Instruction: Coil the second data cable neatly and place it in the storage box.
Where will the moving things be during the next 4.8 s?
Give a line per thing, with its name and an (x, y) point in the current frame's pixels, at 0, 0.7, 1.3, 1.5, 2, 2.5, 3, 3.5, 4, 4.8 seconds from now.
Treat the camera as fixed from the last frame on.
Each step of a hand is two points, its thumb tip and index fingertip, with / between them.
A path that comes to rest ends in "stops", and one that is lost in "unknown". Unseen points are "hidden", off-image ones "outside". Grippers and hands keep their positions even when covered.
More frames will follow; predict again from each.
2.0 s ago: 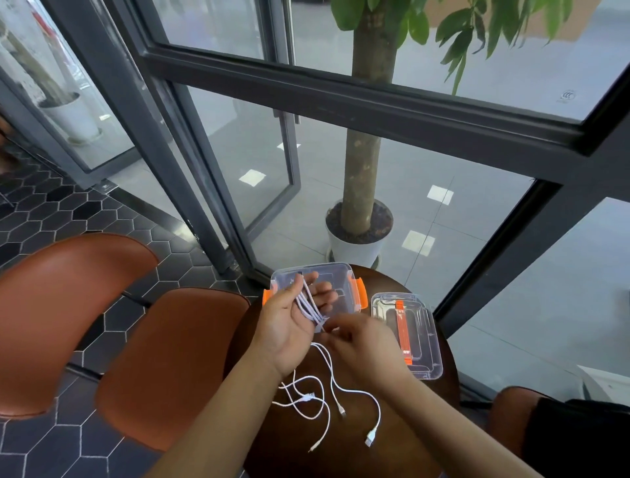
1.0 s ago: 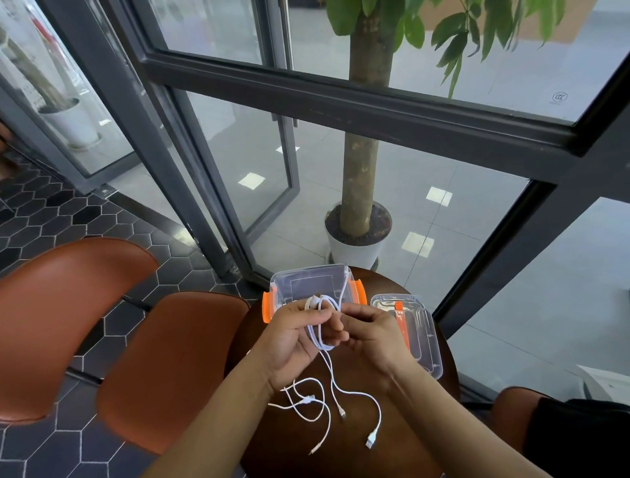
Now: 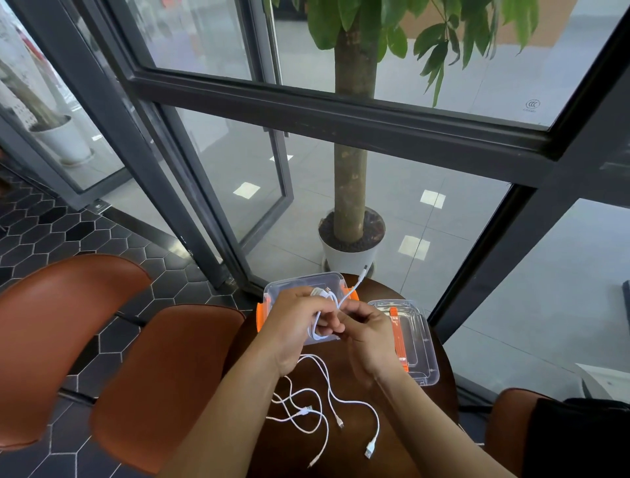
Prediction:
white data cable: (323, 311) (327, 321) (340, 331) (340, 338) (345, 339) (351, 346) (349, 350) (339, 338) (345, 342) (336, 331)
left hand: (330, 305)/(337, 319) (311, 312)/(320, 316) (322, 321)/(330, 316) (323, 327)/(330, 325) (328, 324)/(336, 325) (336, 330)/(345, 333) (334, 335)/(344, 335) (322, 329)/(328, 330) (340, 328)/(346, 338) (324, 320)/(339, 331)
right hand: (330, 314)/(329, 309) (340, 316)/(339, 318) (376, 304)/(357, 305) (364, 332)/(345, 306) (368, 332)/(357, 336) (353, 334)/(341, 318) (352, 320)/(339, 317) (378, 304)/(372, 297) (354, 328)/(359, 319) (340, 316)/(346, 310)

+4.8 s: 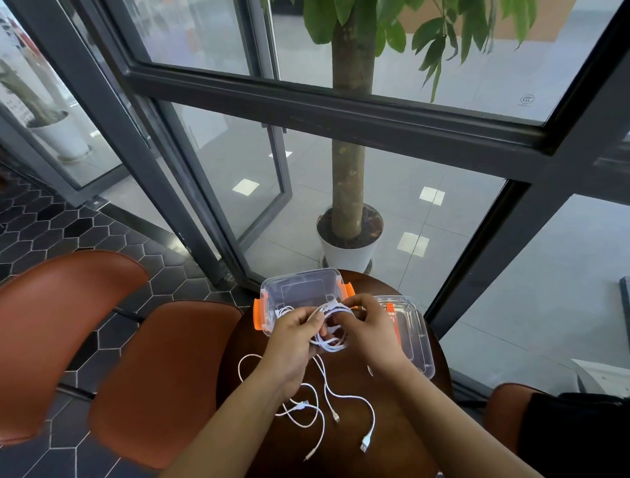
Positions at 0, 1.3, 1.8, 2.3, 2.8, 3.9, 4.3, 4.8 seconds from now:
white data cable: (331, 326) (337, 321) (330, 314) (332, 309) (340, 317) (340, 333) (345, 346) (349, 345)
left hand: (319, 315)/(334, 326) (324, 323)/(335, 315) (315, 317)/(322, 308) (320, 315)/(321, 298) (333, 326)/(339, 305) (324, 331)/(331, 321) (334, 332)/(341, 325) (345, 337)/(355, 325)
right hand: (335, 311)/(340, 306) (356, 306)/(343, 312) (366, 324)/(353, 315) (362, 310)/(357, 313) (350, 309)/(361, 317) (375, 304)/(376, 293) (356, 332)/(340, 329) (357, 328)/(360, 314)

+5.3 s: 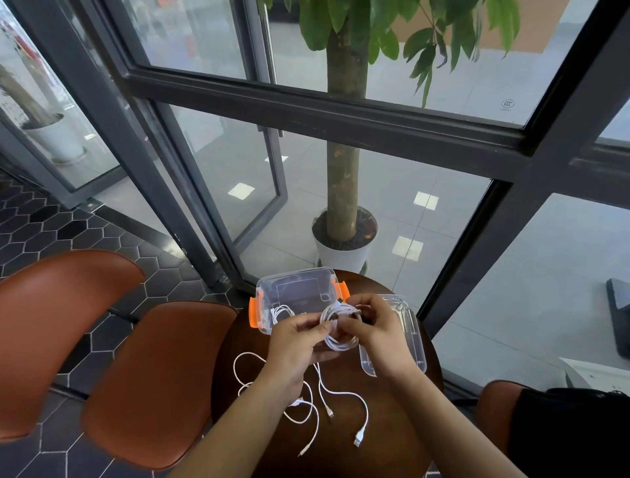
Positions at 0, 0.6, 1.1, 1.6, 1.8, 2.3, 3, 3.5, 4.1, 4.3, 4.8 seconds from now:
white data cable: (340, 325) (332, 324) (338, 319) (340, 324) (341, 326) (339, 328) (332, 321) (327, 320) (315, 318) (310, 314) (309, 296)
left hand: (331, 324)/(337, 317) (319, 324)/(325, 317) (323, 316)/(330, 307) (323, 321)/(331, 312) (323, 322)/(333, 313) (326, 322)/(333, 314) (325, 315)/(331, 308) (317, 315)/(321, 310) (302, 315)/(310, 306) (297, 310)/(303, 302) (272, 314)/(263, 294)
right hand: (341, 321)/(347, 305) (353, 315)/(353, 299) (378, 292)/(374, 278) (362, 305)/(358, 302) (363, 308)/(357, 305) (353, 315)/(348, 306) (338, 305)/(339, 292) (340, 321)/(342, 306) (328, 314)/(327, 311) (320, 308)/(320, 306) (317, 290)/(317, 289)

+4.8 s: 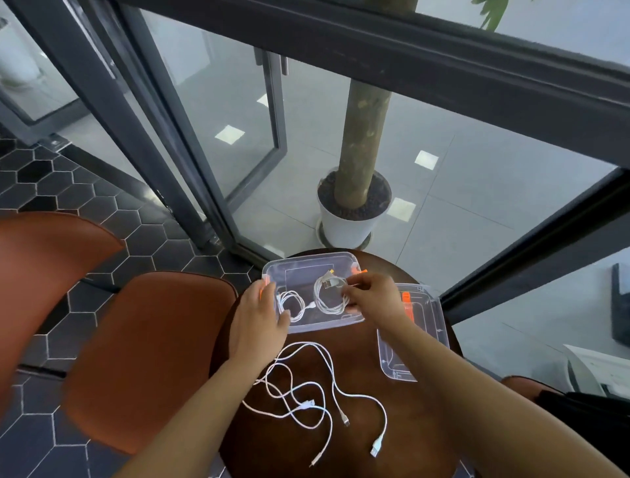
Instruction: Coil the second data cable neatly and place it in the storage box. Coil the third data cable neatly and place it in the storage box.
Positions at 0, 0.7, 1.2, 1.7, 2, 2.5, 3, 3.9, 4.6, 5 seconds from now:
white data cable: (331, 294) (323, 300) (321, 301) (322, 305) (321, 304) (321, 302) (326, 306) stops
white data cable: (300, 406) (300, 406) (300, 406) (300, 406) (300, 406) (300, 406) (300, 406) (298, 415) (312, 355) (330, 414)
left hand: (285, 314)/(273, 288) (301, 309)/(282, 280) (299, 312)/(283, 283) (297, 311)/(271, 279) (299, 310)/(272, 278) (299, 313)/(276, 280) (285, 360)/(281, 348) (280, 393)/(284, 390) (259, 369)/(267, 366) (263, 411)/(269, 402)
right hand: (342, 289)/(343, 287) (332, 286)/(330, 281) (330, 289)/(328, 283) (326, 292)/(324, 287) (326, 291)/(325, 287) (325, 288)/(322, 280) (339, 347)/(336, 349) (324, 393)/(324, 398) (360, 344)/(359, 351) (356, 386)/(374, 410)

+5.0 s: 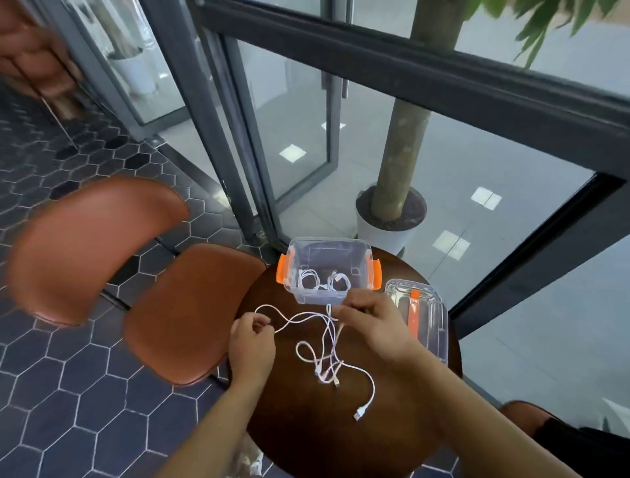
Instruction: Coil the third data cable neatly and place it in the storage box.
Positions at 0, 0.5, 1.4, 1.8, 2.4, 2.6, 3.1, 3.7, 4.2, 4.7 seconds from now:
white data cable: (315, 340) (311, 369) (312, 340) (314, 324) (292, 336) (298, 337) (322, 336) (304, 357) (285, 303) (300, 322)
left hand: (267, 331)/(272, 324) (308, 306)/(307, 305) (294, 268)/(311, 266) (268, 244)/(288, 248) (287, 247)/(306, 244) (278, 239)/(298, 237) (287, 257)/(308, 279) (284, 271)/(305, 278) (273, 264)/(299, 262) (269, 260)/(296, 260)
right hand: (334, 308)/(343, 325) (305, 363)/(323, 373) (309, 317)/(311, 330) (327, 337)/(338, 352) (295, 321)/(288, 318) (305, 305)/(287, 326) (317, 320)/(320, 327) (294, 281)/(292, 278) (281, 312)/(292, 312) (316, 329)/(315, 344)

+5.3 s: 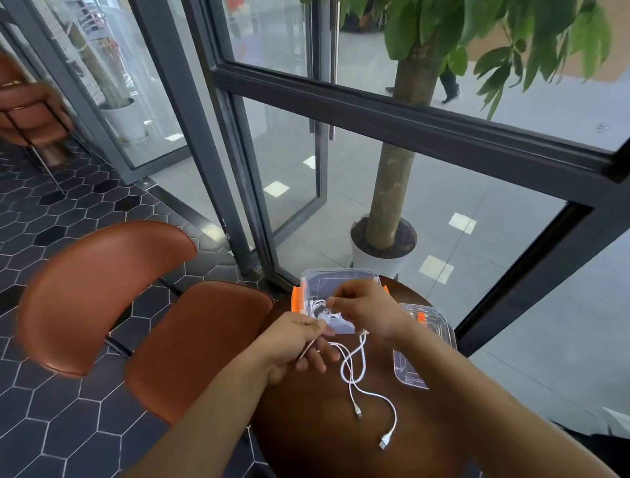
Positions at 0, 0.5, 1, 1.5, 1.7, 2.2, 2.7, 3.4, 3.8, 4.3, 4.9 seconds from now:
white data cable: (335, 345) (319, 336) (305, 316) (291, 294) (300, 296) (293, 311) (304, 317) (320, 310) (315, 300) (309, 313) (314, 329)
left hand: (322, 322)/(333, 336) (322, 312)/(334, 312) (254, 269)/(265, 274) (216, 253)/(229, 258) (244, 259)/(255, 266) (281, 263)/(292, 275) (308, 282)/(326, 305) (320, 288)/(342, 299) (307, 278)/(327, 276) (283, 264)/(295, 271) (310, 291)/(324, 301)
right hand: (330, 300)/(334, 311) (327, 323)/(331, 326) (355, 349)/(355, 345) (368, 349)/(368, 346) (349, 344)/(351, 328) (295, 332)/(290, 342) (333, 311)/(340, 326) (340, 270)/(336, 283) (327, 294)/(320, 290) (323, 330)/(319, 335) (363, 324)/(376, 340)

